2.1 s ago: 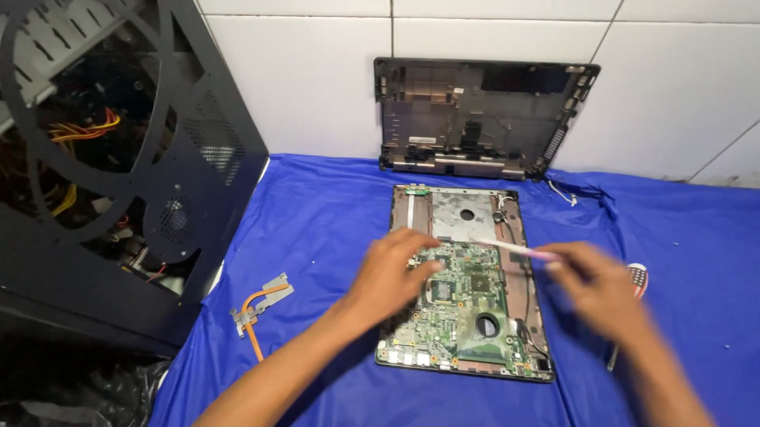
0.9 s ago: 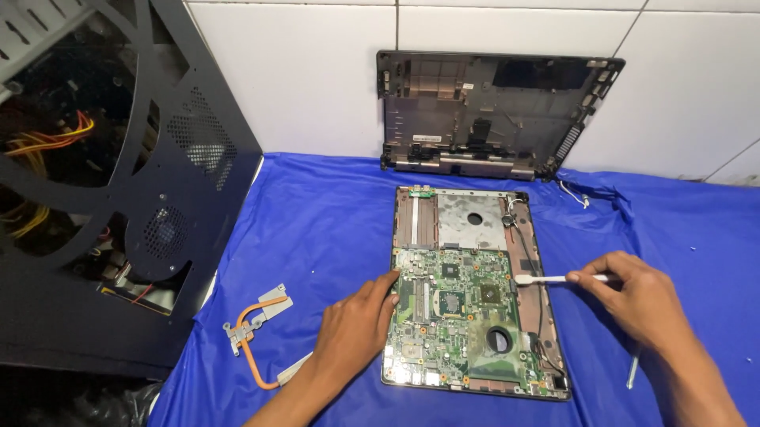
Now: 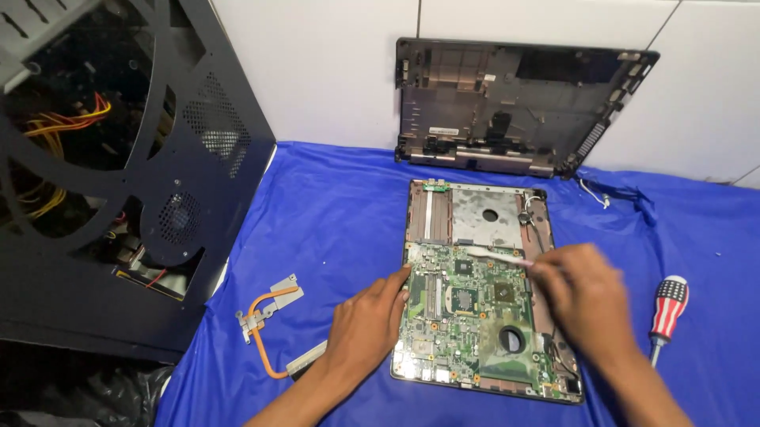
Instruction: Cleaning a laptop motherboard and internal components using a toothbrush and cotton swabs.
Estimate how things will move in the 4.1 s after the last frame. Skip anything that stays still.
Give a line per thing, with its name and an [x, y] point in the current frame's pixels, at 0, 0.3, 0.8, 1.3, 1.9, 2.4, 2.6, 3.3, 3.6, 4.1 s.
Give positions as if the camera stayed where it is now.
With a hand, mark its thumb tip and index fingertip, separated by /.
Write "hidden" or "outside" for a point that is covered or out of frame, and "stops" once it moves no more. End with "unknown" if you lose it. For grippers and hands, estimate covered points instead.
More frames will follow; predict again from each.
pink and white toothbrush: [520, 261] [509, 255] [473, 260] [473, 268] [454, 269] [500, 269] [475, 279] [483, 276] [504, 274] [553, 283]
right hand: [534, 269]/[536, 268] [535, 272]/[525, 265] [511, 288]/[486, 262] [511, 281]/[481, 269] [492, 285]/[461, 269] [541, 281]/[513, 270] [509, 295]/[483, 280] [524, 297]/[491, 280] [545, 290]/[512, 278] [591, 293]/[567, 282]

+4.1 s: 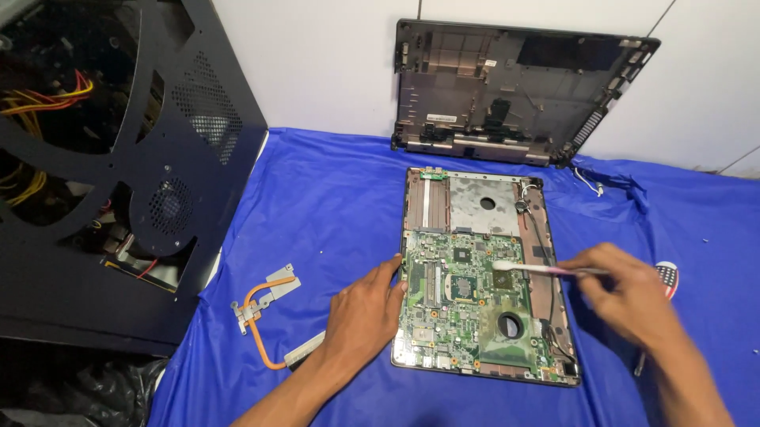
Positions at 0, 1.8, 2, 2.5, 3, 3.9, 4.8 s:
pink and white toothbrush: [549, 270] hidden [463, 380] [478, 354] [490, 330] [448, 288] [450, 289]
heatsink with copper heat pipe: [254, 326] [254, 326] [254, 326] [254, 326] [255, 320] [335, 297] [327, 298]
left hand: [403, 285]/[399, 257] [409, 292]/[409, 263] [410, 291]/[410, 263] [409, 295]/[410, 264] [324, 356]/[313, 328] [423, 314]/[413, 244] [415, 306]/[407, 251]

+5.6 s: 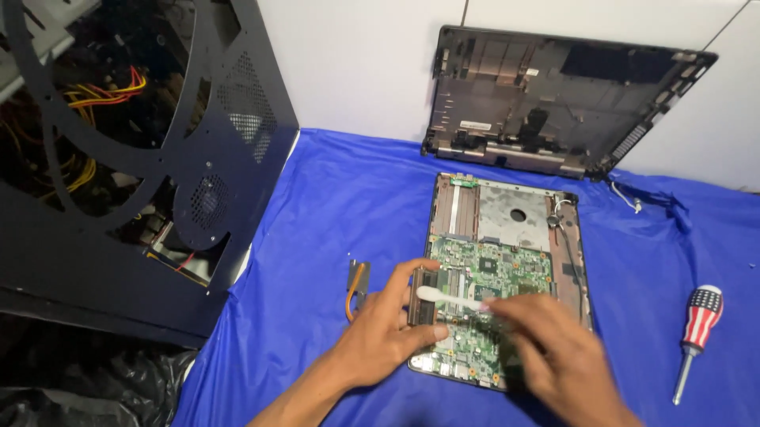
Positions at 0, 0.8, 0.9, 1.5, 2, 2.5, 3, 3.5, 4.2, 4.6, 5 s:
pink and white toothbrush: [477, 305] [499, 301] [502, 303] [490, 308] [497, 309] [533, 320] [522, 330] [520, 331] [508, 339] [520, 329] [509, 345]
heatsink with copper heat pipe: [356, 306] [360, 311] [363, 313] [358, 313] [359, 308] [389, 303] [396, 312] [385, 315] [391, 320] [392, 318] [401, 323]
left hand: [447, 327]/[442, 269] [450, 334]/[448, 276] [451, 336]/[450, 277] [449, 334]/[448, 276] [447, 335]/[446, 260] [451, 364]/[467, 279] [462, 386]/[480, 295] [457, 383]/[476, 293] [457, 390]/[480, 302] [458, 386]/[478, 301] [467, 395]/[487, 306]
right hand: [517, 329]/[488, 303] [542, 323]/[512, 304] [538, 325]/[509, 309] [530, 324]/[500, 308] [529, 322]/[503, 310] [529, 320]/[544, 318] [515, 329]/[527, 324] [520, 334]/[531, 328] [515, 329]/[531, 326] [522, 325]/[539, 324] [515, 338]/[530, 332]

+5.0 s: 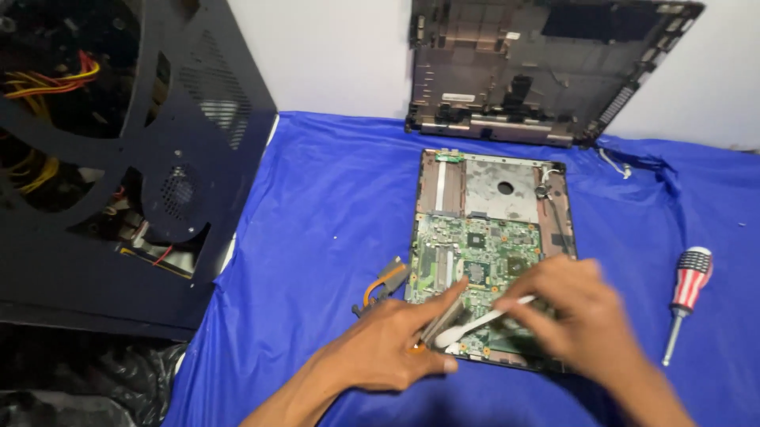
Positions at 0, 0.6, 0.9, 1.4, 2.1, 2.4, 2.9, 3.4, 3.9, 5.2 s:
pink and white toothbrush: [493, 316] [510, 293] [512, 291] [515, 270] [442, 349] [620, 320] [600, 246] [557, 216] [610, 219] [617, 229]
heatsink with copper heat pipe: [380, 301] [372, 296] [375, 297] [330, 283] [351, 249] [429, 290] [471, 259] [483, 283] [486, 278] [521, 290]
left hand: [452, 367]/[469, 279] [451, 360]/[461, 270] [451, 359]/[464, 269] [416, 310]/[406, 234] [380, 283]/[402, 238] [425, 350]/[489, 353] [401, 293]/[406, 248] [410, 305]/[446, 289] [446, 314]/[449, 295] [462, 346]/[469, 308]
right hand: [499, 308]/[513, 301] [511, 296]/[519, 292] [512, 292]/[525, 290] [537, 267]/[539, 263] [445, 394]/[442, 357] [581, 360]/[584, 322] [529, 274]/[529, 269] [515, 253]/[507, 224] [543, 252]/[541, 240] [552, 252]/[560, 239]

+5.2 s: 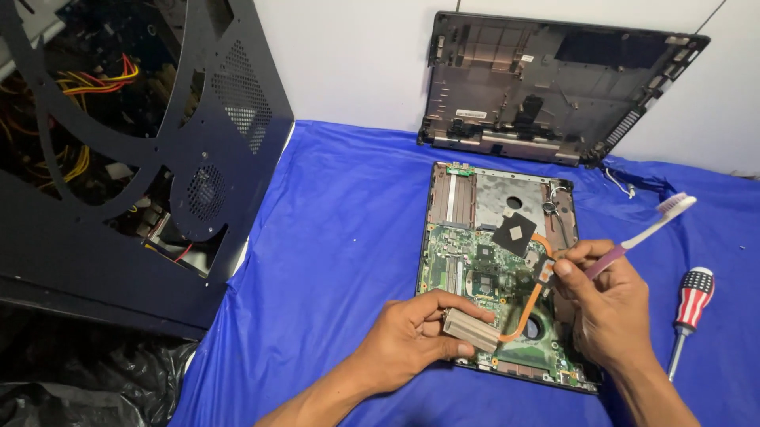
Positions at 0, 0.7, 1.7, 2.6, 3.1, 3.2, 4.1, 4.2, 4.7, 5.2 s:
pink and white toothbrush: [625, 247] [495, 294] [486, 311] [493, 307] [490, 304] [490, 324] [495, 292] [478, 310] [511, 275] [517, 274]
heatsink with copper heat pipe: [531, 301] [469, 230] [404, 288] [380, 294] [401, 321] [398, 318] [411, 322] [416, 333] [428, 319] [410, 297]
left hand: [474, 351]/[482, 315] [440, 298]/[432, 268] [420, 301]/[433, 270] [415, 299]/[415, 290] [423, 305]/[429, 294] [413, 300]/[423, 290] [435, 310]/[448, 279] [453, 323]/[456, 306] [478, 344]/[472, 279] [452, 308]/[441, 258]
right hand: [560, 266]/[568, 254] [503, 307]/[499, 308] [497, 316]/[499, 323] [500, 314]/[503, 323] [498, 309]/[503, 321] [502, 317]/[512, 333] [485, 322]/[484, 308] [469, 327]/[475, 321] [487, 306]/[501, 327] [543, 286]/[521, 266]

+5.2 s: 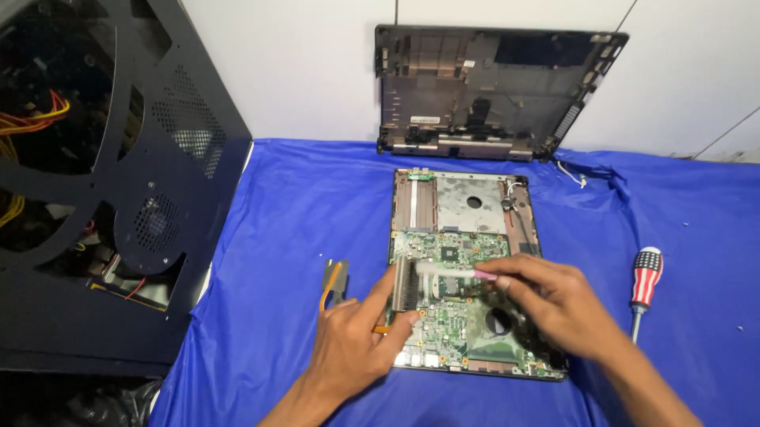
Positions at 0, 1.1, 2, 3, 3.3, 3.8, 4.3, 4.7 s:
pink and white toothbrush: [475, 274] [505, 258] [494, 260] [481, 269] [488, 273] [499, 273] stops
heatsink with copper heat pipe: [370, 308] [416, 273] stops
left hand: [413, 314]/[398, 266] [446, 280]/[436, 238] stops
right hand: [500, 283]/[478, 265] [521, 265]/[516, 260] [514, 268]/[509, 266] [499, 278]/[499, 277] [505, 281]/[505, 282] [512, 280]/[511, 281] [510, 279]/[504, 280] [512, 281]/[514, 282]

